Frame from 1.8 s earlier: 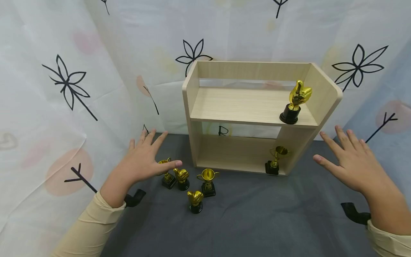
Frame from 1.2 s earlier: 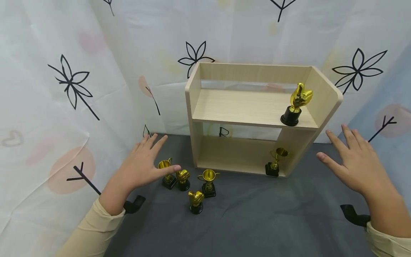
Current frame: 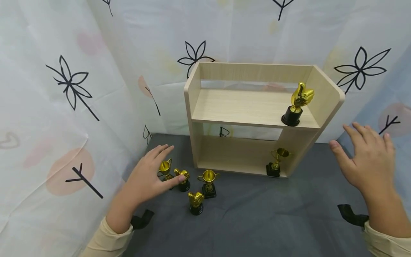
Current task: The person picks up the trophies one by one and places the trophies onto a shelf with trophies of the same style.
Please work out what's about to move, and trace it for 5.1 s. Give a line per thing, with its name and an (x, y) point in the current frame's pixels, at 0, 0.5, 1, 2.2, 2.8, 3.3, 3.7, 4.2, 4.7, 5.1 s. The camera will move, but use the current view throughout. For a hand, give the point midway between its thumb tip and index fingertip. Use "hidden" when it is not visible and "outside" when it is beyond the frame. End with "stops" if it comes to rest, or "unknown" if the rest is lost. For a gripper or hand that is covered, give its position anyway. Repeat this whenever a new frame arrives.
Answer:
left hand: (178, 162) (185, 169) (193, 173) (198, 178) (204, 179) (206, 179) (208, 179) (210, 179) stops
right hand: (342, 131) (331, 130) (330, 125) (325, 116) (322, 114) (323, 110) (326, 112) stops

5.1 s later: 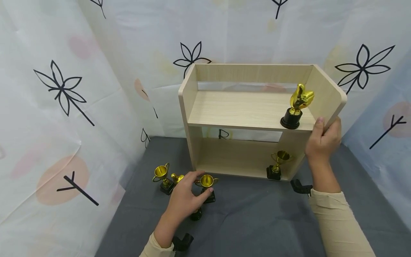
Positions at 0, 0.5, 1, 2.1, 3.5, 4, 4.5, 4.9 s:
gold cup trophy with black square base: (207, 186) (207, 186) (207, 187) (209, 186) (219, 188) (224, 188) (227, 188) (230, 188)
left hand: (208, 183) (209, 183) (210, 182) (211, 182) (222, 184) (228, 185) (231, 184) (234, 185)

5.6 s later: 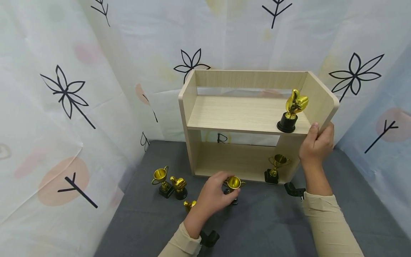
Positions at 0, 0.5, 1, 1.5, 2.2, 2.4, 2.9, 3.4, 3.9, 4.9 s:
gold cup trophy with black square base: (233, 188) (235, 187) (238, 184) (241, 181) (241, 176) (242, 175) (241, 170) (243, 166) stops
left hand: (237, 185) (239, 184) (243, 181) (246, 177) (245, 172) (246, 171) (245, 165) (247, 161) (248, 159) (249, 157)

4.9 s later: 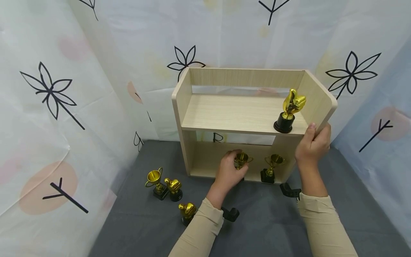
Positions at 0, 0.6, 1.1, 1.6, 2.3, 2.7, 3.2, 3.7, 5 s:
left hand: (245, 158) (242, 158) (239, 159) (237, 159) (239, 165) (239, 165) (236, 167) (232, 170) (199, 168)

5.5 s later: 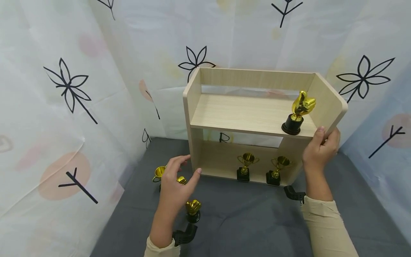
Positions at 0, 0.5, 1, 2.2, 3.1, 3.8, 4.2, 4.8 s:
left hand: (195, 165) (184, 164) (176, 166) (165, 169) (162, 171) stops

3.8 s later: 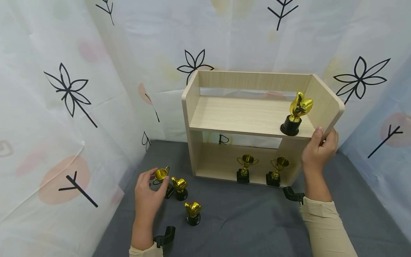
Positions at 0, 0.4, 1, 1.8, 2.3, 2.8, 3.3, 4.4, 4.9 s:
gold cup trophy with black square base: (162, 179) (162, 179) (162, 180) (162, 180) (162, 180) (162, 180) (161, 178) (158, 174) (160, 170)
left hand: (161, 175) (161, 174) (161, 175) (162, 175) (162, 176) (162, 175) (160, 174) (156, 169) (156, 167)

